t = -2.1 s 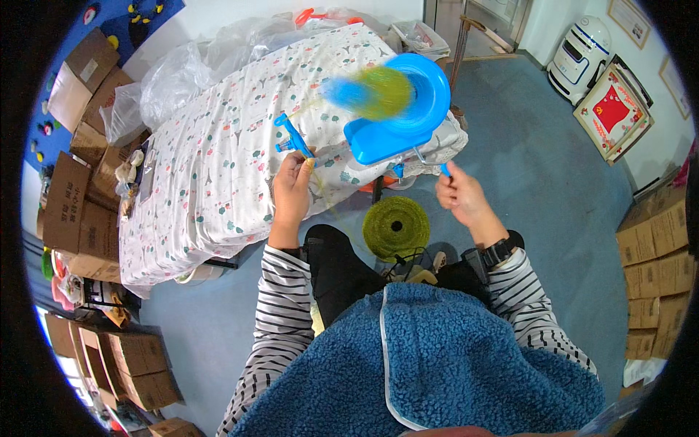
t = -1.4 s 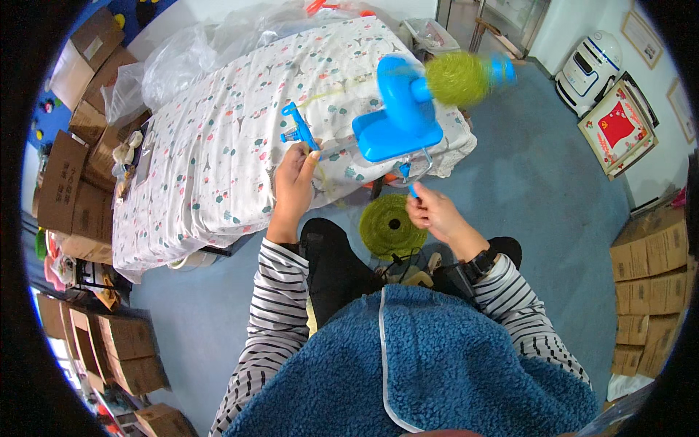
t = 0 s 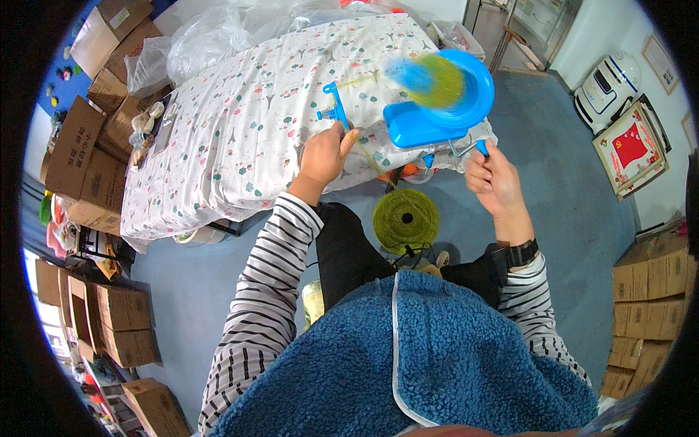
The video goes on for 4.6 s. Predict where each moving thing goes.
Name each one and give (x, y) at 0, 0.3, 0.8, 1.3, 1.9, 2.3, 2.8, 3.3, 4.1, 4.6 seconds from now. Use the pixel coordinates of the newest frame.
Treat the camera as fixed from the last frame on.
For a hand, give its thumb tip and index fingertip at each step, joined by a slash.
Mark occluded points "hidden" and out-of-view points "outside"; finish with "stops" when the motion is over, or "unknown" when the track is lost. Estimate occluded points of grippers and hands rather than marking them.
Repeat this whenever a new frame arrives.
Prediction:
small green yarn ball: (436, 82) (443, 86) (436, 79) (454, 90) (436, 60) (484, 86) (487, 77) (460, 58) (466, 57) (449, 49)
left hand: (357, 132)/(342, 138) (356, 130)/(343, 134) (356, 130)/(341, 134) (355, 129)/(343, 131) (355, 129)/(342, 130) (356, 129)/(344, 131) (354, 137)/(351, 130) (348, 134)/(351, 125) (349, 134)/(351, 126) (341, 135)/(342, 121)
right hand: (491, 140)/(484, 162) (439, 156)/(435, 182) (493, 149)/(485, 169) (433, 167)/(431, 193) (480, 137)/(471, 162) (437, 171)/(436, 194) (489, 138)/(480, 162) (444, 170)/(443, 193) (433, 167)/(431, 191) (499, 143)/(490, 165)

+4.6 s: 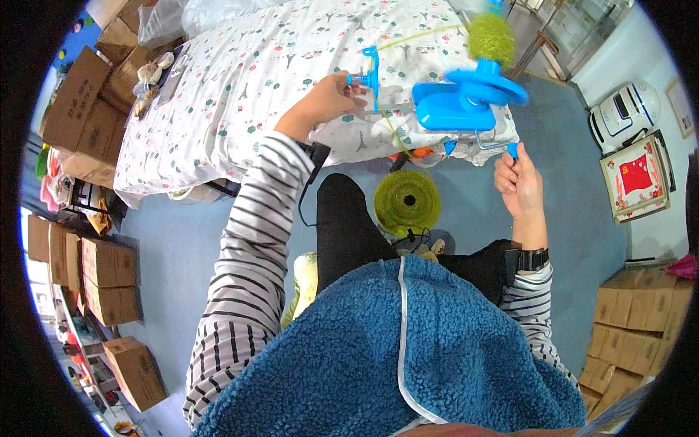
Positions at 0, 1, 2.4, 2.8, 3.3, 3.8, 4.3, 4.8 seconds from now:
small green yarn ball: (490, 40) (463, 54) (497, 86) (468, 47) (469, 57) (462, 51) (462, 51) (474, 37)
left hand: (362, 106)/(366, 92) (430, 218)/(431, 201) (374, 109)/(378, 98) (374, 109)/(380, 99) stops
right hand: (524, 144)/(512, 163) (485, 160)/(484, 182) (517, 139)/(504, 164) (459, 157)/(451, 183) (521, 144)/(509, 167) (464, 162)/(458, 185) (501, 138)/(489, 164) (495, 158)/(490, 180)

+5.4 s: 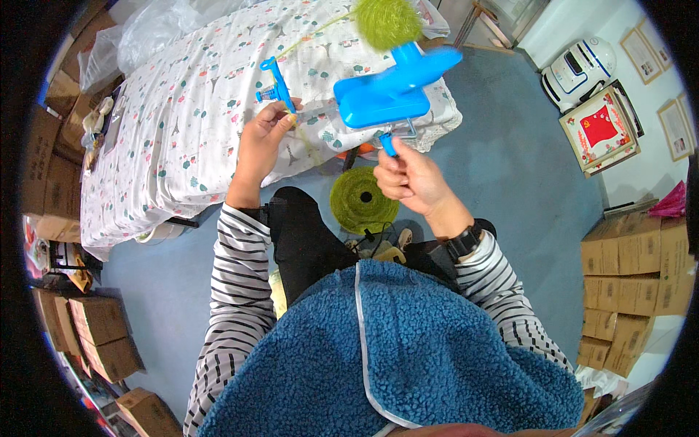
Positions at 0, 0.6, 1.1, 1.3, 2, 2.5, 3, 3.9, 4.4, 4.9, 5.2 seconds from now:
small green yarn ball: (388, 21) (444, 35) (386, 29) (381, 37) (455, 45) (404, 25) (418, 63) (431, 31) (444, 36) (445, 65) (456, 50)
right hand: (400, 135)/(400, 168) (461, 124)/(455, 150) (393, 148)/(393, 178) (426, 147)/(424, 171) (394, 145)/(392, 176) (457, 131)/(450, 155) (400, 136)/(396, 168) (456, 117)/(446, 146) (393, 140)/(391, 171) (432, 145)/(428, 168) (461, 124)/(452, 149)

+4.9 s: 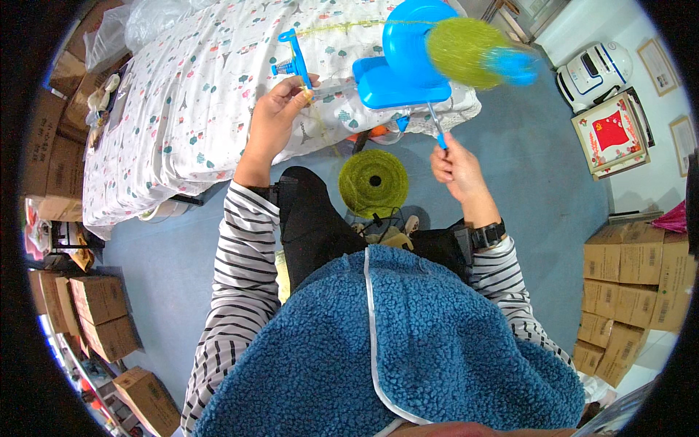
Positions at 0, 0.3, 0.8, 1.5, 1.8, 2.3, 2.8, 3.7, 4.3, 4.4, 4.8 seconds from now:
small green yarn ball: (467, 52) (481, 38) (405, 26) (469, 23) (462, 20) (478, 42) (404, 24) (460, 18) (476, 32) stops
right hand: (450, 132)/(444, 155) (482, 113)/(472, 138) (414, 121)/(408, 156) (459, 128)/(453, 151) (479, 107)/(468, 134) (409, 127)/(404, 159) (458, 128)/(450, 152) (417, 134)/(407, 161) (412, 130)/(400, 122) stops

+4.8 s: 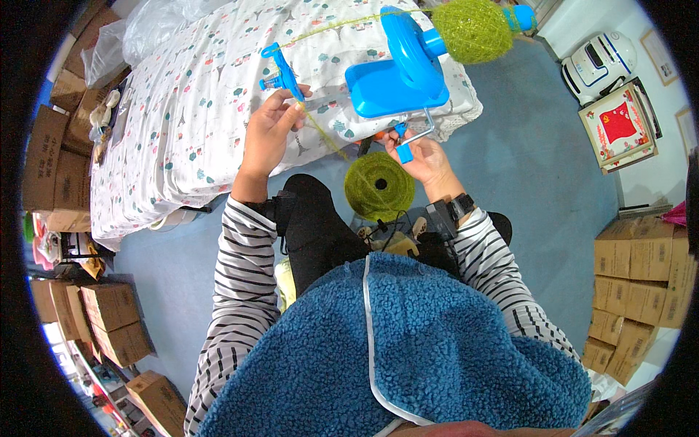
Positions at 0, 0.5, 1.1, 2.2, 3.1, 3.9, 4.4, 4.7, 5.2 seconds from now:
small green yarn ball: (473, 29) (473, 29) (467, 25) (449, 10) (479, 31) (425, 0) (463, 21) (400, 7) (451, 19)
right hand: (411, 135)/(400, 126) (411, 132)/(402, 129) (413, 139)/(397, 156) (481, 115)/(466, 130) (432, 142)/(422, 160) (470, 115)/(448, 136) (403, 143)/(395, 169) (432, 144)/(428, 166) (476, 120)/(458, 141)

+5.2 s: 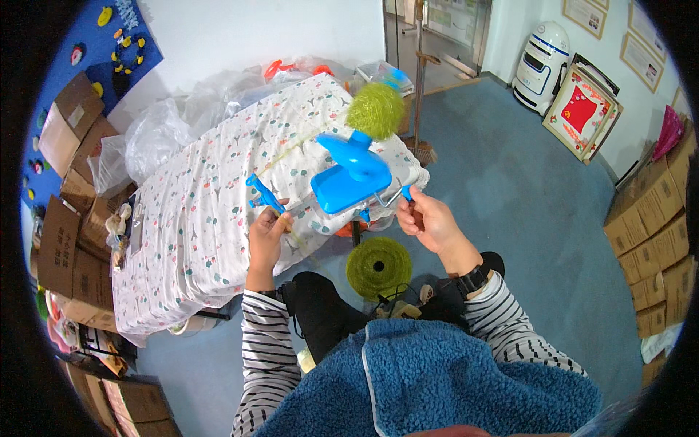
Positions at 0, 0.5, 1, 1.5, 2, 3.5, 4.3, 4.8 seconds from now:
blue hand-crank yarn winder: (353, 177) (349, 177) (364, 167) (348, 173) (354, 170) (361, 170) (354, 174) (352, 175)
small green yarn ball: (376, 111) (379, 144) (339, 123) (377, 114) (397, 132) (334, 120) (335, 114) (389, 129)
right hand: (415, 186)/(406, 208) (366, 221)/(365, 247) (413, 205)/(411, 224) (398, 188)/(391, 214) (374, 224)/(376, 246) (410, 206)/(410, 226) (365, 217)/(369, 244) (408, 205)/(408, 226)

